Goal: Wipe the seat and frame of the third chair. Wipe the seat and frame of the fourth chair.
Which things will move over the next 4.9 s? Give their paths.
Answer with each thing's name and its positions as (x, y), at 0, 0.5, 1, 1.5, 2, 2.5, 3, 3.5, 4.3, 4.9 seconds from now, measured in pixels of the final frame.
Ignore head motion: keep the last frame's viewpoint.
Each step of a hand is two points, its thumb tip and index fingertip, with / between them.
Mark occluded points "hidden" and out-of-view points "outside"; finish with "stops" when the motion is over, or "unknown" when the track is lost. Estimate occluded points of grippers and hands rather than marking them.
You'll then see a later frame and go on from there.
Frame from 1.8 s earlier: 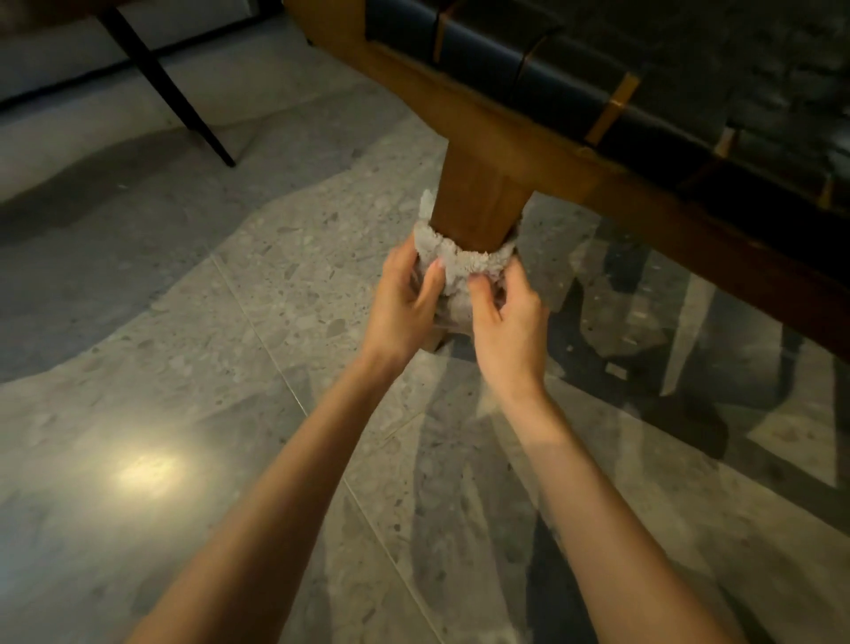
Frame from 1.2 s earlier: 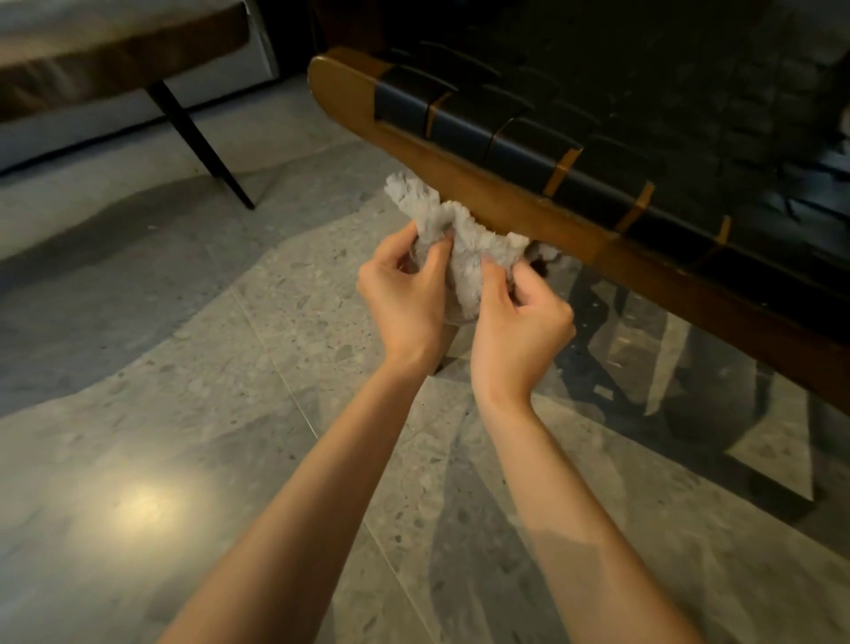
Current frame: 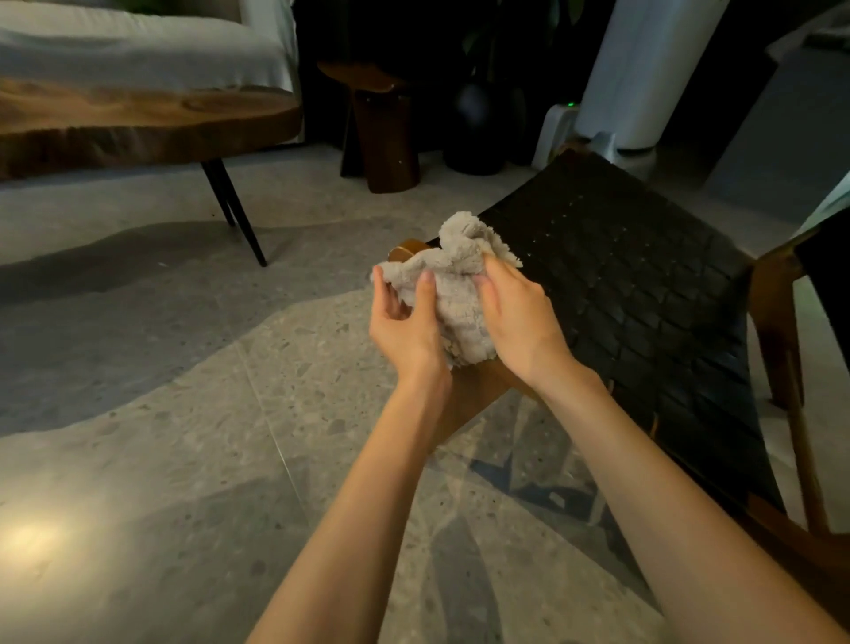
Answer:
gray cleaning cloth: (456, 285) (434, 265) (494, 315) (421, 259) (474, 287) (653, 409) (658, 412) outside hidden hidden
left hand: (431, 278)/(380, 273) (412, 262)/(405, 237) (480, 324)/(417, 294) (399, 250)/(398, 244) (458, 284)/(459, 252) (655, 371)/(641, 395) (654, 378)/(637, 366) outside unknown
right hand: (476, 271)/(466, 256) (454, 247)/(451, 268) (524, 311)/(514, 304) (437, 238)/(427, 242) (497, 285)/(494, 299) (671, 396)/(674, 414) (675, 419)/(673, 430) outside unknown

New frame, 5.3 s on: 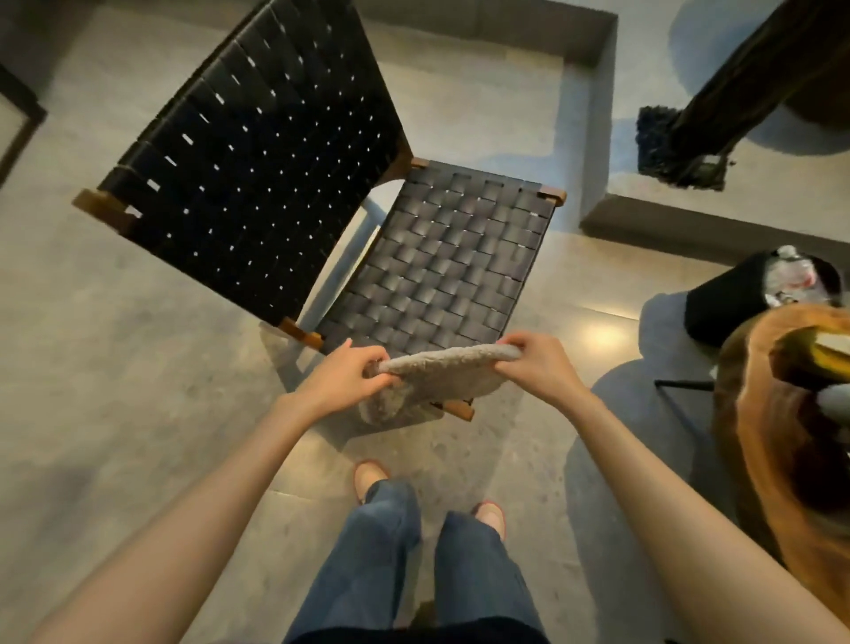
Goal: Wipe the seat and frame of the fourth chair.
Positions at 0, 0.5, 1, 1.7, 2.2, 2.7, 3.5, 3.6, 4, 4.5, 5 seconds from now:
gray cleaning cloth: (442, 374) (416, 324) (394, 340) (362, 319) (361, 323) (372, 337) (365, 337) (381, 343) (446, 369) (440, 349) (365, 311)
left hand: (395, 379)/(387, 379) (387, 329)/(393, 331) (374, 335)/(374, 339) (348, 362)/(330, 344) (341, 371)/(331, 348) (317, 374)/(303, 352) (329, 363)/(319, 341) (335, 362)/(327, 340) (381, 346)/(371, 331) (369, 351)/(354, 335) (370, 360)/(348, 339)
right hand: (496, 368)/(489, 356) (428, 294)/(434, 281) (379, 329)/(378, 326) (334, 339)/(322, 325) (336, 341)/(324, 333) (339, 358)/(330, 331) (339, 356)/(323, 339) (355, 361)/(339, 346) (425, 383)/(409, 365) (415, 360)/(400, 345) (342, 325)/(328, 316)

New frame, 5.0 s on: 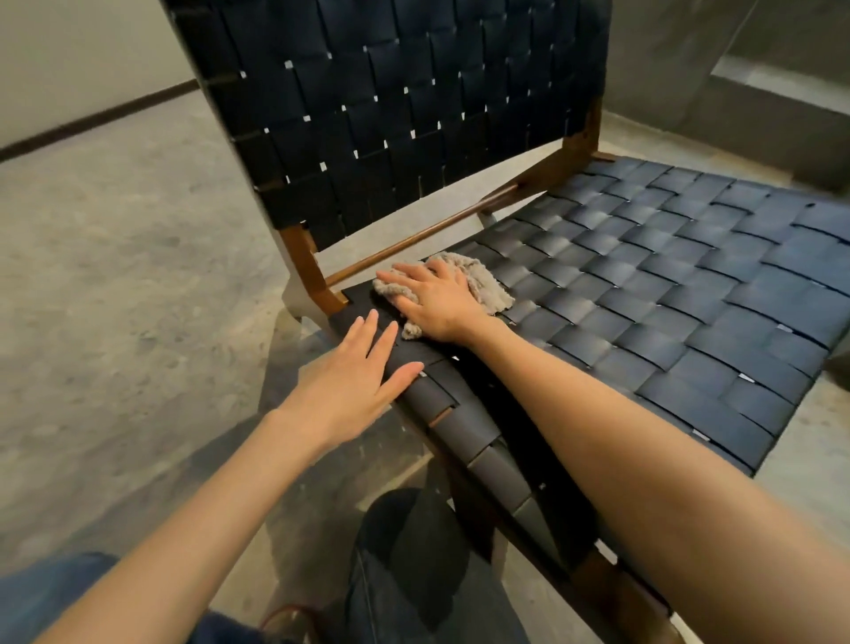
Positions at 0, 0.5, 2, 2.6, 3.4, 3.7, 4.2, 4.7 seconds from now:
gray cleaning cloth: (445, 289) (452, 277) (636, 370) (477, 266) (648, 335) (752, 373) (615, 281) (553, 222)
left hand: (415, 368)/(393, 316) (427, 357)/(399, 308) (453, 342)/(454, 314) (445, 315)/(420, 279) (494, 316)/(489, 289) (527, 316)/(526, 289) (513, 281)/(499, 249) (510, 273)/(493, 241)
right hand: (394, 292)/(378, 270) (400, 281)/(392, 258) (567, 350)/(551, 316) (432, 266)/(420, 246) (584, 320)/(582, 289) (689, 344)/(703, 308) (560, 271)/(561, 242) (512, 218)/(508, 199)

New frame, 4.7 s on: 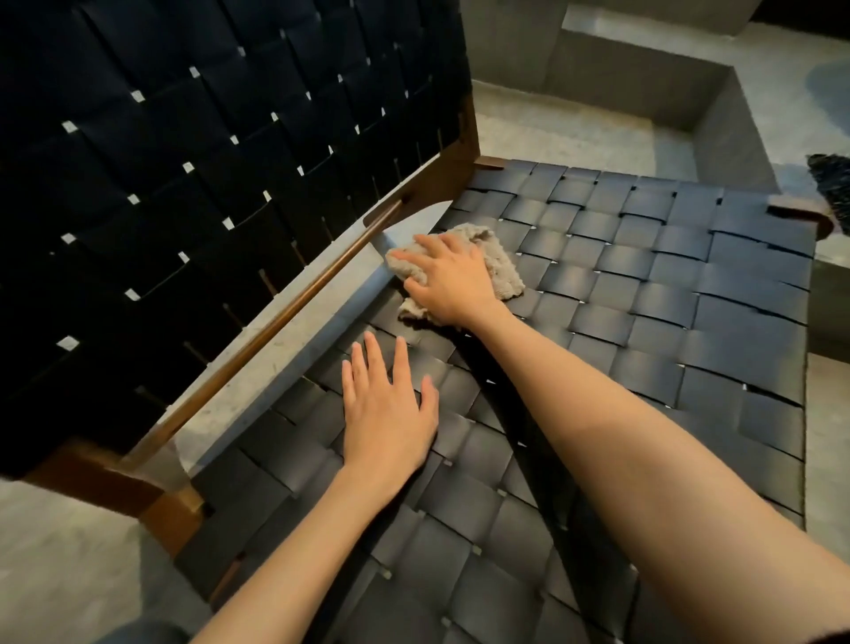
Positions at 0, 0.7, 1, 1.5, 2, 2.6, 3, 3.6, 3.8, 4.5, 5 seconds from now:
gray cleaning cloth: (457, 270) (702, 334) (784, 382) (757, 423) (671, 281) (492, 213) (516, 197) (764, 232) (776, 235) (757, 522) outside
left hand: (424, 371)/(391, 327) (456, 383)/(426, 335) (525, 410)/(503, 358) (539, 398)/(526, 349) (492, 314)/(465, 276) (444, 283)/(416, 246) (443, 284)/(431, 247) (529, 306)/(511, 271) (572, 326)/(565, 287) (533, 438)/(538, 389) (506, 482)/(520, 432)
right hand: (406, 276)/(395, 249) (629, 321)/(630, 282) (726, 370)/(724, 326) (696, 392)/(696, 338) (605, 270)/(607, 230) (442, 212)/(439, 188) (473, 192)/(475, 167) (713, 215)/(725, 181) (732, 220)/(742, 190) (691, 513)/(657, 456) outside

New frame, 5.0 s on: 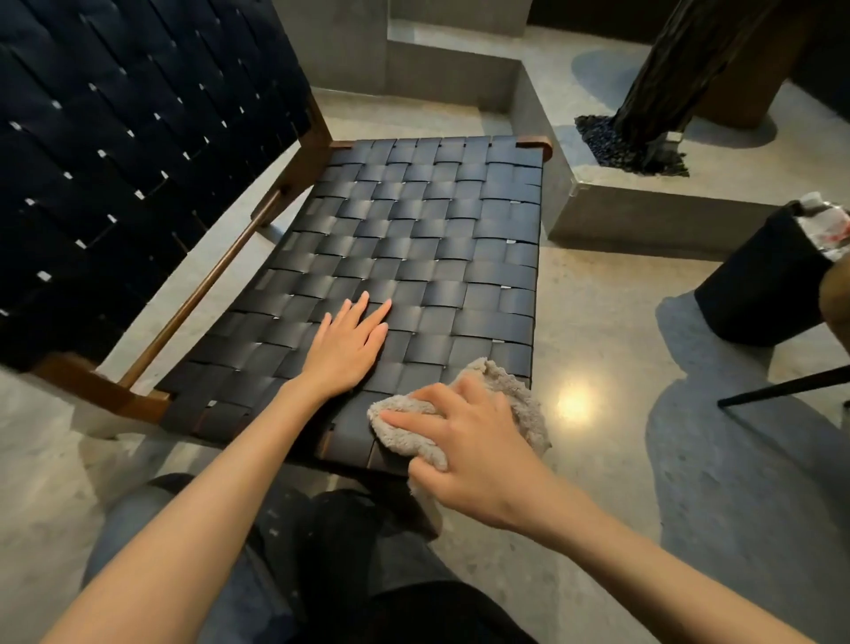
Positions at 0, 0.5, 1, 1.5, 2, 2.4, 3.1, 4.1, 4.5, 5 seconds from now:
gray cleaning cloth: (461, 418) (476, 320) (490, 204) (475, 151) (453, 192) (404, 292) (342, 383) (403, 171) (372, 167) (321, 245)
left hand: (379, 324)/(385, 299) (373, 310)/(373, 284) (381, 253)/(381, 231) (365, 226)/(364, 205) (352, 249)/(352, 227) (310, 311)/(314, 284) (255, 343)/(253, 316) (312, 248)/(310, 224) (313, 248)/(309, 224) (241, 316)/(219, 285)
right hand: (412, 450)/(380, 405) (425, 322)/(411, 292) (452, 199)/(451, 174) (437, 146)/(436, 129) (414, 188)/(413, 177) (356, 302)/(341, 285) (284, 403)/(253, 380) (371, 170)/(367, 149) (337, 166)/(336, 157) (280, 243)/(264, 238)

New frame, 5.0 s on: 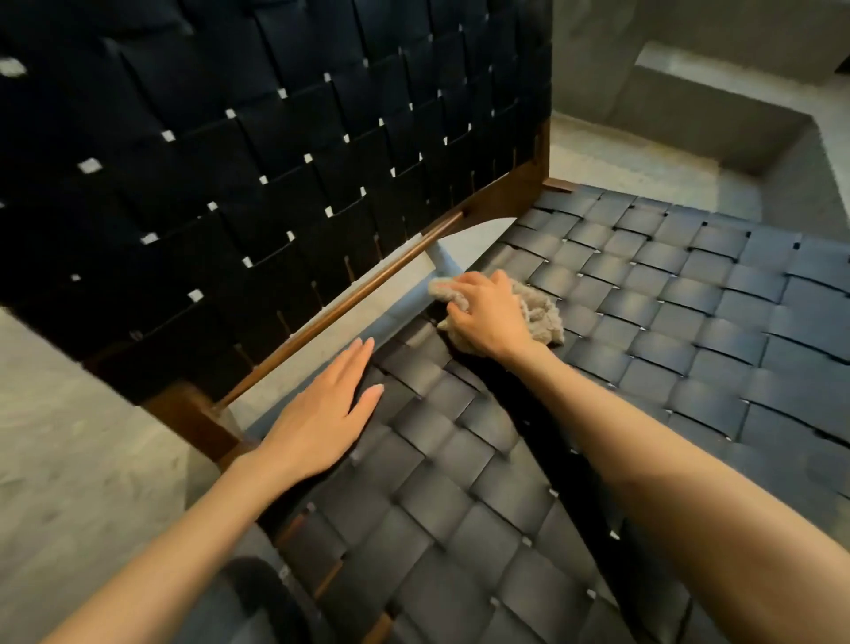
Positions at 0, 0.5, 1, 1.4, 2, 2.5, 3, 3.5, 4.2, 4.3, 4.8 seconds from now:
gray cleaning cloth: (501, 313) (373, 458) (344, 463) (339, 537) outside outside (573, 557) (376, 579) outside outside (155, 547)
left hand: (382, 384)/(371, 332) (221, 493)/(232, 439) (217, 532)/(205, 458) (204, 552)/(200, 477) (443, 584)/(478, 534) (544, 633)/(566, 588) (390, 569)/(395, 491) (278, 632)/(251, 554) outside outside/(3, 626) (53, 514)/(49, 500)
right hand: (454, 297)/(437, 282) (297, 447)/(282, 431) (259, 460)/(240, 432) (259, 537)/(228, 523) outside outside (473, 536)/(481, 525) (325, 559)/(338, 542) outside/(66, 631) outside/(46, 613) (169, 511)/(175, 508)

